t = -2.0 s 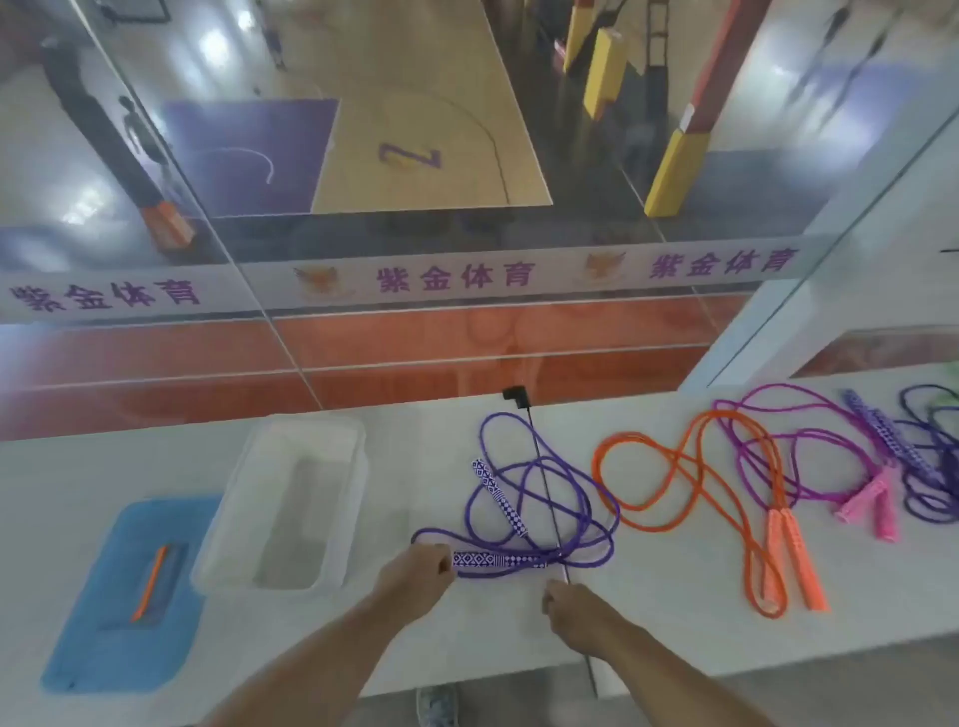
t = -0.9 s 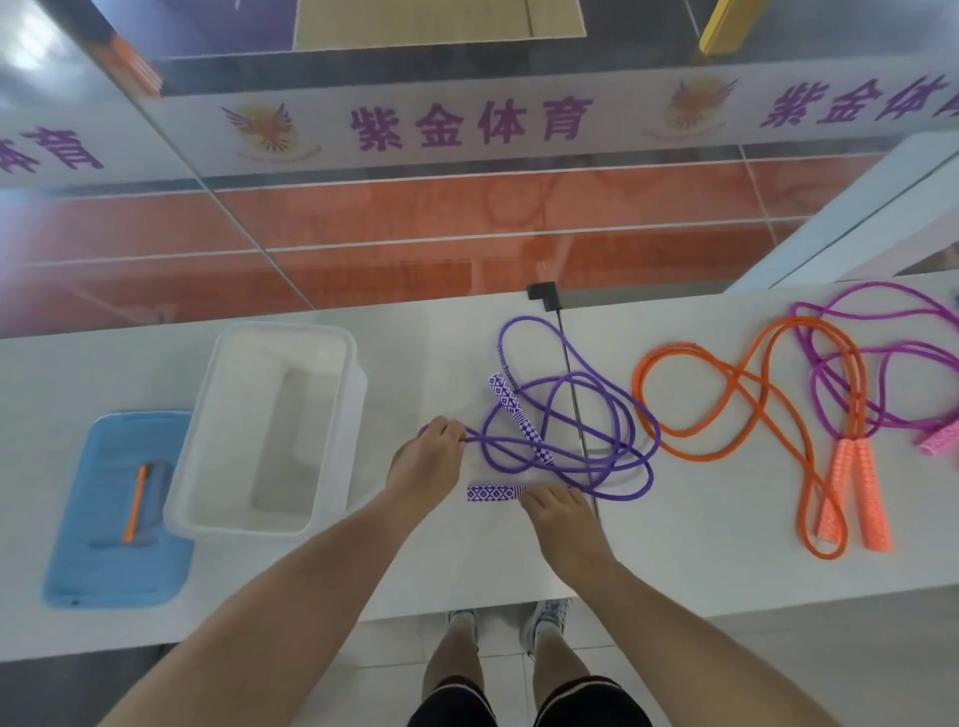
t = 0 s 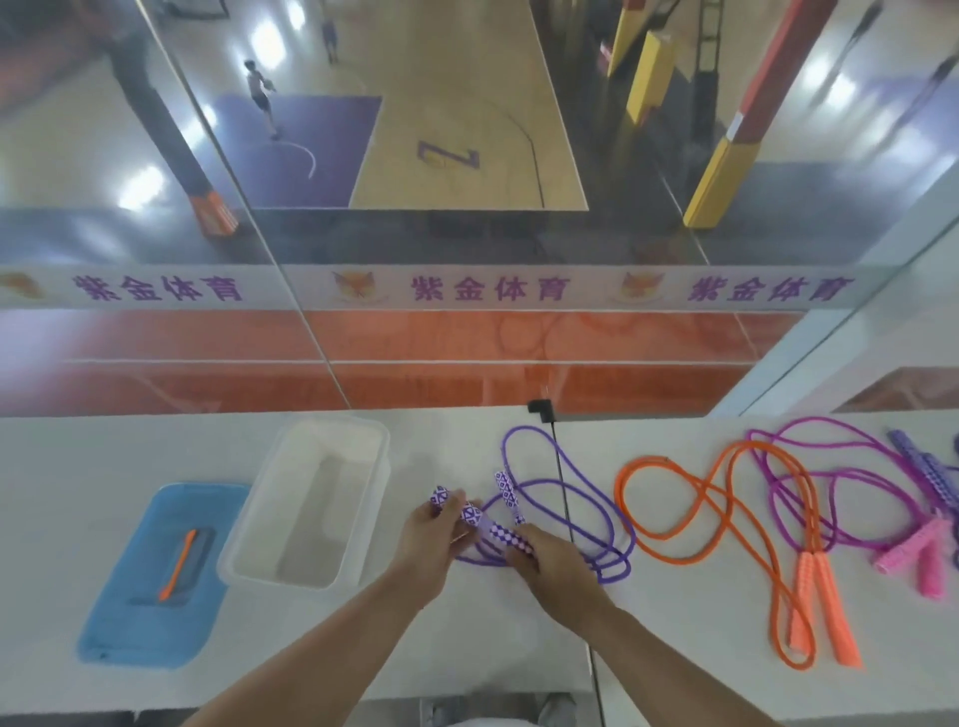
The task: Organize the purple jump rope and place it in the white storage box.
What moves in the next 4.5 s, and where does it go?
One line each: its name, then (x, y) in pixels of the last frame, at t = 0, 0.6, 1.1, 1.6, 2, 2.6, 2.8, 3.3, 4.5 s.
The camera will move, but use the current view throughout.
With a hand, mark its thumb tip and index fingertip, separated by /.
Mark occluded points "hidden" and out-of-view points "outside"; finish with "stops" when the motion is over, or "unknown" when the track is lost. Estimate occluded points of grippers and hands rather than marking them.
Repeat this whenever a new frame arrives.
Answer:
purple jump rope with patterned handles: (536, 517) (521, 520) (536, 523) (550, 508) (537, 504) (553, 505) (537, 505) (517, 502) (524, 547)
left hand: (462, 496)/(474, 508) (318, 399)/(329, 406) (396, 482)/(420, 473) (409, 498)/(400, 502) (488, 490)/(490, 498) (331, 398)/(338, 411) (389, 440)/(397, 444) (477, 502)/(489, 520) (477, 495)/(482, 517)
right hand: (506, 547)/(505, 552) (579, 528)/(578, 541) (597, 472)/(588, 488) (642, 442)/(627, 451) (563, 458)/(548, 472) (638, 466)/(624, 483) (589, 486)/(570, 493) (509, 499)/(492, 499) (508, 509)/(505, 520)

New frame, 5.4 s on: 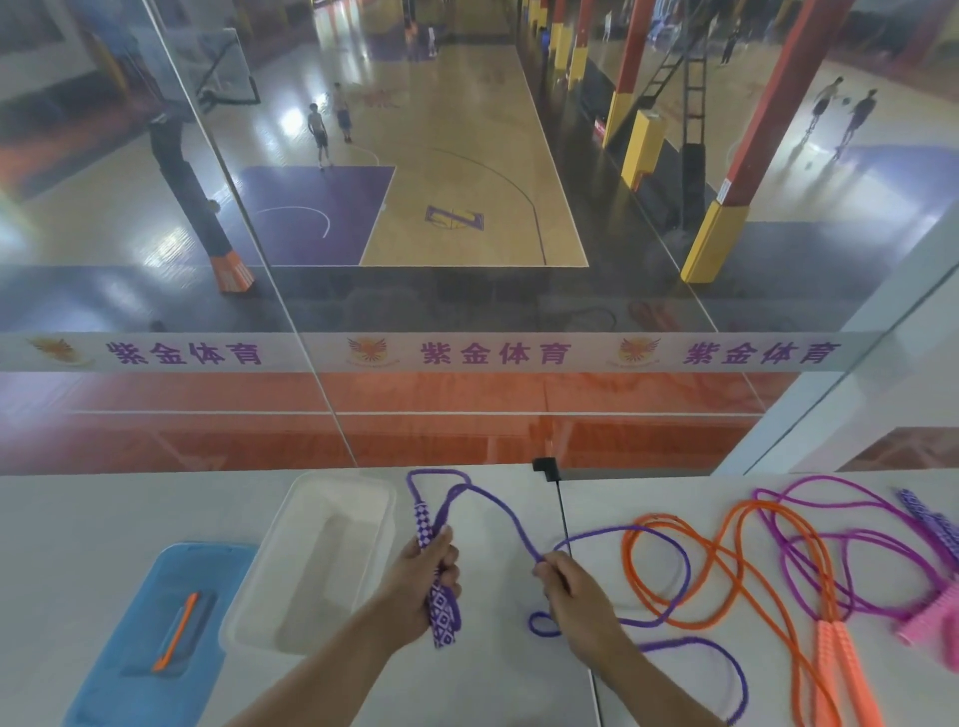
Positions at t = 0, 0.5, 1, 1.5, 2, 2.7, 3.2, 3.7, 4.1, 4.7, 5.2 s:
purple jump rope with patterned handles: (524, 577) (532, 581) (490, 556) (520, 585) (519, 583) (468, 534) (505, 543) (472, 541) (524, 567) (514, 565) (458, 541)
left hand: (454, 533)/(446, 547) (501, 564)/(503, 577) (391, 477)/(389, 492) (508, 542)/(519, 567) (517, 586)/(513, 590) (457, 510)/(450, 524) (511, 534)/(509, 551) (412, 476)/(401, 486) (531, 569)/(517, 576) (519, 571)/(517, 579) (418, 519)/(412, 534)
right hand: (540, 567)/(535, 585) (498, 580)/(503, 598) (584, 592)/(588, 610) (532, 537)/(525, 548) (550, 523)/(558, 542) (560, 561)/(546, 571) (509, 563)/(501, 578) (584, 575)/(583, 593) (543, 522)/(536, 535) (541, 520)/(538, 532) (614, 571)/(600, 584)

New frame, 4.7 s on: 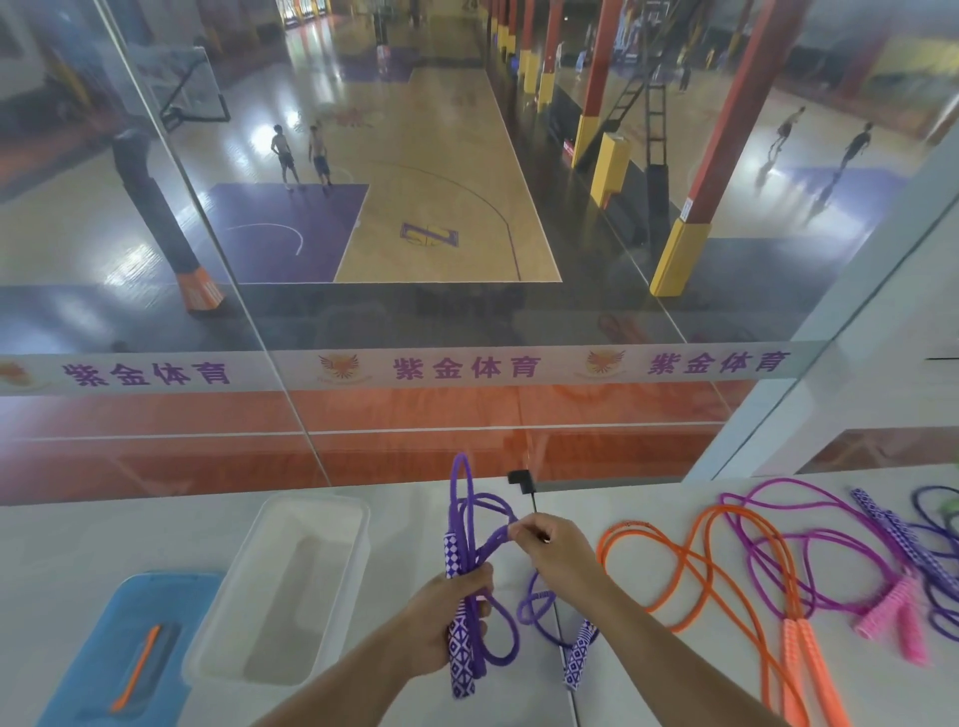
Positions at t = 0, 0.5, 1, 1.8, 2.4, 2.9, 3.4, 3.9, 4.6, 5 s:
purple jump rope with patterned handles: (487, 577) (432, 556) (483, 578) (448, 574) (456, 562) (446, 549) (461, 557) (448, 560) (516, 622) (532, 496)
left hand: (493, 582)/(491, 591) (391, 535)/(385, 551) (489, 578)/(491, 594) (458, 552)/(451, 571) (454, 557)/(432, 573) (448, 556)/(429, 575) (472, 555)/(466, 565) (445, 578)/(427, 579) (468, 626)/(476, 598) (498, 525)/(498, 514)
right hand: (513, 530)/(511, 543) (586, 578)/(572, 592) (491, 598)/(486, 621) (534, 569)/(526, 587) (549, 536)/(555, 551) (593, 527)/(582, 538) (518, 535)/(506, 547) (544, 534)/(530, 553) (551, 504)/(543, 524) (538, 560)/(540, 578)

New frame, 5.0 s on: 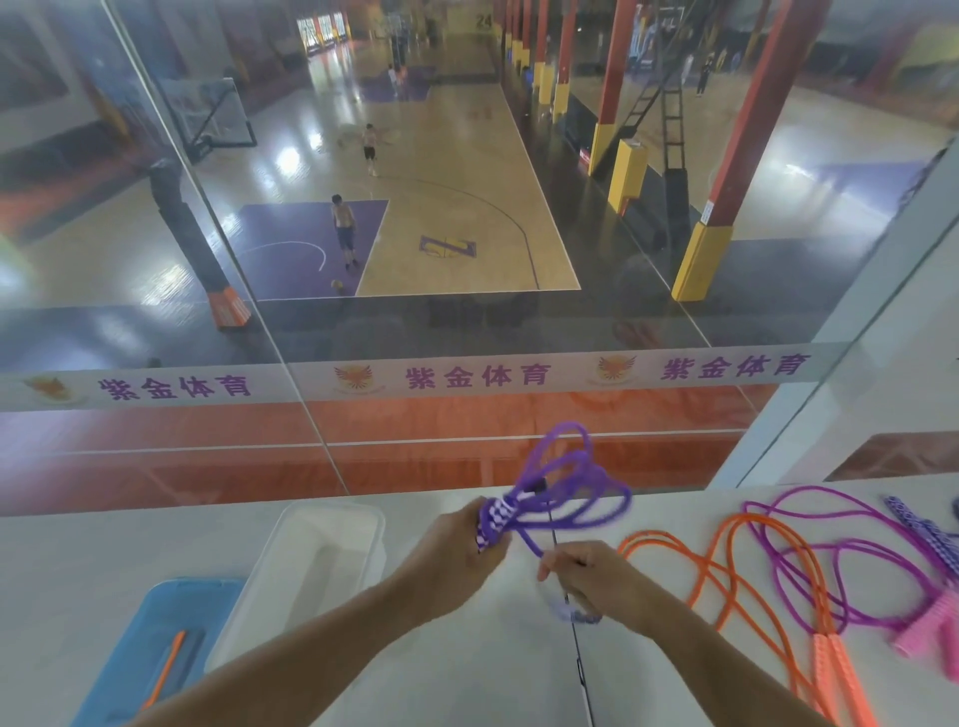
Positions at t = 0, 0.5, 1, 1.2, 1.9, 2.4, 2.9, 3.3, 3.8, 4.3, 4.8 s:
purple jump rope with patterned handles: (539, 502) (503, 556) (536, 496) (475, 492) (560, 581) (480, 516) (460, 519) (459, 505) (483, 532) (479, 542) (442, 542)
left hand: (505, 531)/(505, 520) (450, 555)/(464, 534) (510, 526)/(508, 523) (468, 507)/(468, 509) (528, 592)/(533, 566) (483, 546)/(478, 540) (455, 527)/(455, 528) (466, 507)/(463, 508) (502, 548)/(511, 556) (490, 545)/(502, 552) (475, 558)/(478, 554)
right hand: (547, 568)/(549, 586) (521, 575)/(546, 591) (567, 526)/(557, 541) (541, 547)/(534, 560) (528, 520)/(530, 513) (537, 542)/(544, 551) (516, 560)/(529, 576) (519, 535)/(526, 556) (499, 535)/(494, 557) (487, 556)/(480, 567) (474, 601)/(481, 585)

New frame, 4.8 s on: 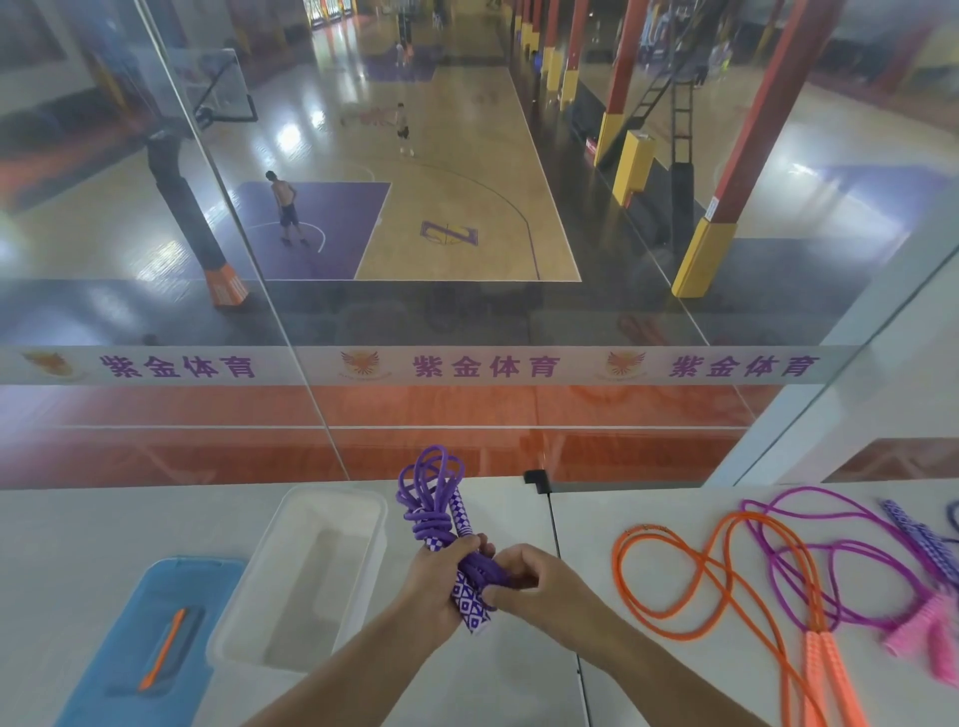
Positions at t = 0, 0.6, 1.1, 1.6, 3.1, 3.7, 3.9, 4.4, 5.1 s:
purple jump rope with patterned handles: (450, 532) (462, 541) (469, 540) (457, 531) (304, 562) (333, 550) (335, 563) (326, 578) (306, 572)
left hand: (482, 549)/(485, 545) (492, 556)/(490, 556) (500, 547)/(500, 555) (486, 542)/(488, 543) (295, 561)/(290, 555) (304, 557)/(299, 511) (295, 557)/(302, 537) (267, 546)/(268, 518) (265, 537)/(276, 521)
right hand: (482, 591)/(488, 576) (491, 598)/(484, 566) (512, 572)/(501, 553) (493, 590)/(503, 631) (290, 645)/(313, 664) (283, 639)/(295, 632) (292, 629)/(298, 628) (300, 581)/(308, 571) (317, 538)/(311, 554)

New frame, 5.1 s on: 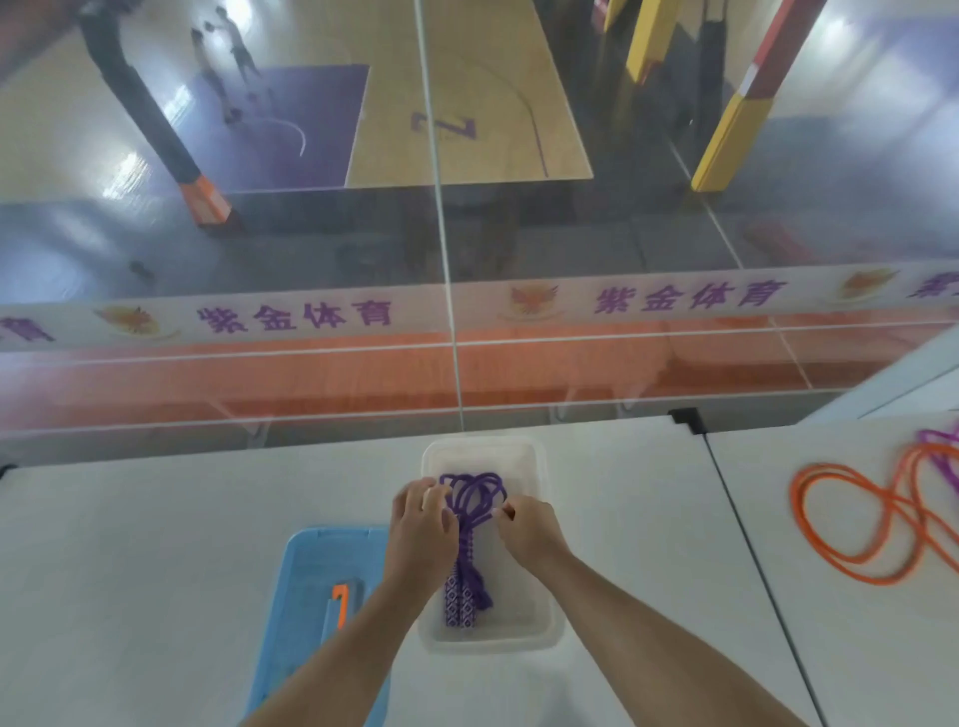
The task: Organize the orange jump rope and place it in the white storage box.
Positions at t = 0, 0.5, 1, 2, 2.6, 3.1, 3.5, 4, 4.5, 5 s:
orange jump rope: (881, 513) (881, 513) (881, 513) (934, 547) (819, 523) (805, 566) (811, 546) (798, 562) (839, 556) (835, 554)
left hand: (443, 513)/(444, 491) (709, 492)/(688, 525) outside outside (732, 507)/(734, 504) (786, 517)/(799, 532) (637, 473)/(641, 473) (838, 517)/(852, 532) (898, 508)/(910, 515) (901, 496)/(900, 486)
right hand: (504, 510)/(509, 532) (768, 494)/(773, 511) outside outside (917, 488)/(905, 501) (855, 542)/(848, 567) (947, 514)/(944, 531) (891, 529)/(886, 544) outside (947, 563)/outside

